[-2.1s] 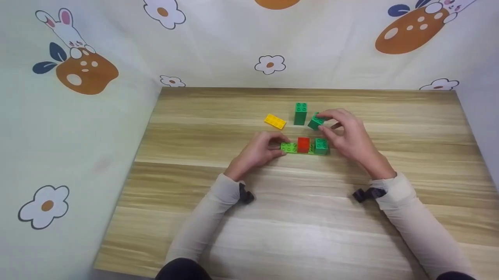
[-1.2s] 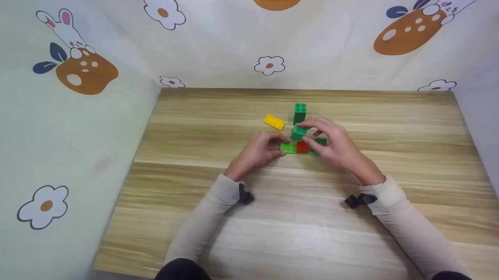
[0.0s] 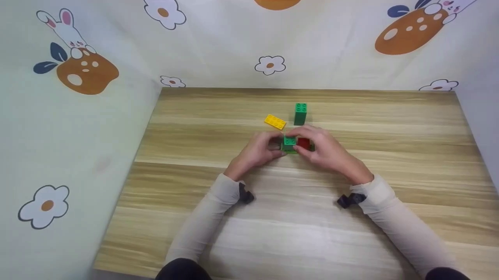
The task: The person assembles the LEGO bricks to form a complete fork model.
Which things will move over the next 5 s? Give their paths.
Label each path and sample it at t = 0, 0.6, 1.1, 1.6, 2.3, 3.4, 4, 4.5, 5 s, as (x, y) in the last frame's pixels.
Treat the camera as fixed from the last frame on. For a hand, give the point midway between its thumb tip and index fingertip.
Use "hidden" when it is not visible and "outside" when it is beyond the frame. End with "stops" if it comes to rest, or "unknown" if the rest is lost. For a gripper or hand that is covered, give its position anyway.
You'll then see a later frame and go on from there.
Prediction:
right hand: (287, 144) (287, 145) (286, 146) (284, 145) (284, 146) (284, 146) (283, 146) (285, 142) (310, 150)

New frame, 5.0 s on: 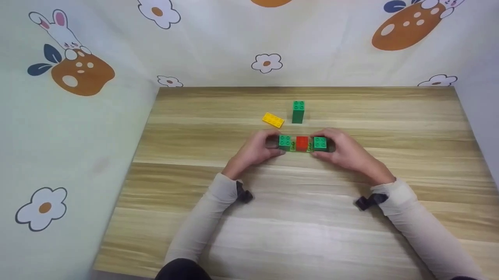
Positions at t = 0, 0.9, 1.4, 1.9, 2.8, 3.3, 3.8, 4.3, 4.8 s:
small green LEGO brick: (285, 142) (285, 142) (284, 142) (284, 142) (285, 143) (285, 142) (288, 138) (291, 128) (288, 130)
lime LEGO plate with red and green bricks: (302, 145) (302, 145) (302, 144) (301, 144) (301, 144) (301, 144) (305, 140) (309, 131) (306, 133)
yellow LEGO plate: (273, 120) (273, 120) (273, 120) (273, 120) (276, 125) (276, 127) (275, 128) (284, 137) (292, 142)
left hand: (282, 149) (281, 148) (273, 135) (268, 122) (268, 127) (268, 129) (267, 132) (275, 140) (283, 145)
right hand: (308, 148) (313, 151) (313, 151) (313, 151) (313, 151) (313, 151) (317, 146) (321, 138) (320, 140)

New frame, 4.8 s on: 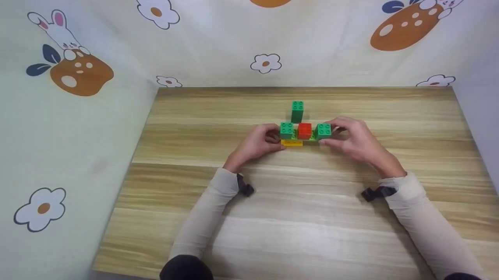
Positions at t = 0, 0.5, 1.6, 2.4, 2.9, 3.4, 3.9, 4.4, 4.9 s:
small green LEGO brick: (287, 131) (285, 131) (279, 135) stops
lime LEGO plate with red and green bricks: (305, 133) (304, 133) (297, 138) stops
right hand: (319, 140) (318, 140) (311, 142) (311, 141) (311, 142) (311, 143) (310, 145) stops

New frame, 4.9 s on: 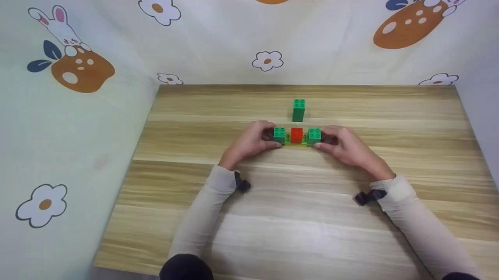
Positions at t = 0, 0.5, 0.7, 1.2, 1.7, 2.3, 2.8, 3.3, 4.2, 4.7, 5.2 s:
small green LEGO brick: (280, 135) (280, 135) (280, 137) (280, 136) (279, 136) (281, 137) (286, 133) (297, 116) (297, 109) (296, 110) (295, 114)
lime LEGO plate with red and green bricks: (296, 137) (297, 137) (297, 137) (297, 137) (297, 137) (298, 138) (304, 133) (315, 118) (317, 111) (316, 113) (314, 116)
yellow LEGO plate: (296, 145) (296, 145) (296, 145) (296, 145) (296, 145) (298, 145) (304, 141) (314, 127) (314, 121) (314, 123) (313, 126)
tall green LEGO brick: (299, 110) (299, 110) (299, 110) (299, 110) (299, 110) (293, 111) (286, 114) (293, 126) (309, 132) stops
left hand: (277, 144) (279, 142) (279, 131) (282, 111) (293, 108) (287, 110) (280, 113) (286, 120) (302, 128) (290, 115) (289, 119)
right hand: (311, 146) (310, 145) (311, 145) (310, 144) (310, 143) (313, 142) (320, 135) (332, 122) (334, 116) (333, 117) (332, 122)

